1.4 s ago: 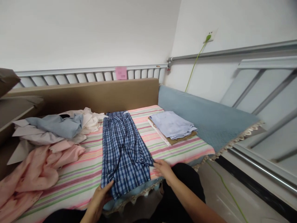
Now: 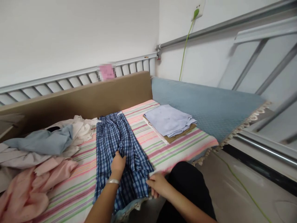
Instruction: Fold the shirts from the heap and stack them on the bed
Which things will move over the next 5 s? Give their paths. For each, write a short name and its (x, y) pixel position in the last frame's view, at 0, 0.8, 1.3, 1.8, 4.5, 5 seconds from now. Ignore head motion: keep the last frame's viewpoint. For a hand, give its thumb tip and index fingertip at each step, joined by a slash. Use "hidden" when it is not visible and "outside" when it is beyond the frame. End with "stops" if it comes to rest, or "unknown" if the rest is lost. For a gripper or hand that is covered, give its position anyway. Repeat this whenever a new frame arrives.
blue plaid shirt: (120, 155) (118, 152) (117, 152) (116, 147) (117, 176) (112, 167)
left hand: (124, 155)/(118, 151) (112, 153)/(113, 153) (110, 149)/(112, 151) (118, 153)/(118, 146) outside (96, 207)/(100, 212)
right hand: (148, 179)/(151, 186) (123, 150)/(124, 149) (122, 151)/(122, 152) (122, 158)/(120, 150) (145, 203)/(146, 200) (141, 181)/(142, 183)

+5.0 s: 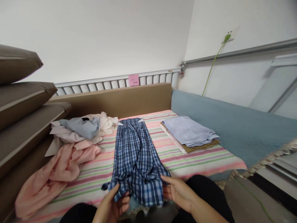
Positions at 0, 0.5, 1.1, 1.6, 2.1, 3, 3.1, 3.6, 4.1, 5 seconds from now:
blue plaid shirt: (135, 156) (135, 140) (134, 142) (119, 157) (121, 160) (123, 165) (123, 165) (119, 163) stops
left hand: (121, 183)/(124, 188) (123, 129)/(126, 132) (119, 156)/(119, 157) unknown
right hand: (160, 175)/(160, 177) (147, 132)/(144, 134) (148, 146)/(148, 144) (125, 184)/(124, 181) unknown

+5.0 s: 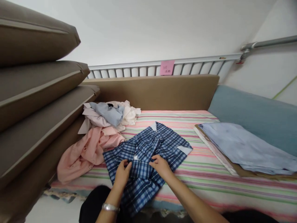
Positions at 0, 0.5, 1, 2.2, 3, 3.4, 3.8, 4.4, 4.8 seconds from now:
blue plaid shirt: (145, 159) (139, 162) (147, 156) (160, 150) (141, 156) (139, 161) (137, 165) (133, 167) (133, 168)
left hand: (131, 162)/(128, 160) (105, 169)/(106, 162) (117, 145)/(113, 141) (153, 130)/(160, 124) (136, 137)/(138, 139) (133, 136)/(136, 133) (148, 138)/(151, 138) (130, 154)/(130, 147) (138, 142)/(137, 136)
right hand: (151, 163)/(151, 159) outside/(94, 219) (192, 151)/(194, 150) (178, 152)/(176, 147) (163, 172)/(164, 171) (165, 164)/(159, 156) (161, 165)/(156, 158) (148, 137)/(150, 143) (148, 139)/(150, 142)

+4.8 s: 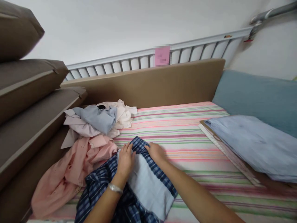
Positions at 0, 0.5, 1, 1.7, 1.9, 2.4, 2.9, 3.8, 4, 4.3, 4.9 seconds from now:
blue plaid shirt: (130, 186) (131, 186) (128, 188) (127, 195) (126, 198) (127, 194) (126, 195) (140, 184) (141, 187) (144, 182) (140, 182)
left hand: (134, 152)/(133, 145) (127, 152)/(126, 145) (118, 154)/(117, 155) (89, 203)/(84, 190) outside (80, 212)/(83, 213) (73, 194)/(78, 188) (134, 152)/(137, 148) (131, 148)/(131, 149) (139, 140)/(139, 140) (151, 158)/(151, 151)
right hand: (146, 146)/(149, 148) (162, 164)/(162, 156) (132, 153)/(132, 145) (136, 182)/(133, 166) (137, 198)/(133, 183) outside outside (156, 178)/(159, 185) (154, 189)/(158, 195) (162, 164)/(163, 170) (163, 164)/(165, 172)

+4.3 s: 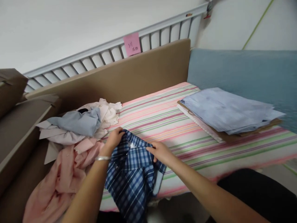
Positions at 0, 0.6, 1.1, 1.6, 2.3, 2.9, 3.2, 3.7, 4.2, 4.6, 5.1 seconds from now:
blue plaid shirt: (133, 169) (131, 170) (132, 168) (131, 169) (131, 171) (133, 172) (133, 170) (132, 174) (134, 171) (146, 169) (160, 156)
left hand: (124, 133)/(124, 134) (137, 147)/(137, 140) (135, 151)/(137, 143) (137, 152)/(137, 143) (131, 222)/(132, 216) outside/(131, 222) outside/(152, 221) (121, 215)/(119, 210) (109, 169)/(110, 169) (123, 174)/(122, 172) (120, 175)/(121, 179)
right hand: (146, 149)/(147, 154) (149, 149)/(152, 154) (154, 181)/(153, 182) (163, 168)/(162, 168) (142, 169)/(139, 156) unknown

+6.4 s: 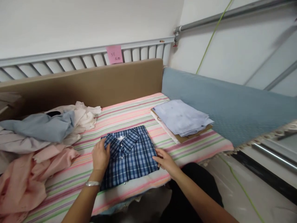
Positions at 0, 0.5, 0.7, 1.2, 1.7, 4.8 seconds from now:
blue plaid shirt: (128, 156) (128, 155) (128, 154) (127, 157) (126, 156) (179, 119)
left hand: (110, 145)/(107, 140) (129, 149)/(128, 141) (129, 149)/(128, 141) (92, 162)/(95, 163) (100, 158)/(100, 161) (165, 101)/(162, 100)
right hand: (153, 157)/(152, 153) (154, 169)/(153, 164) (159, 169)/(159, 166) (143, 152)/(146, 142) (141, 154)/(145, 144) (195, 121)/(195, 119)

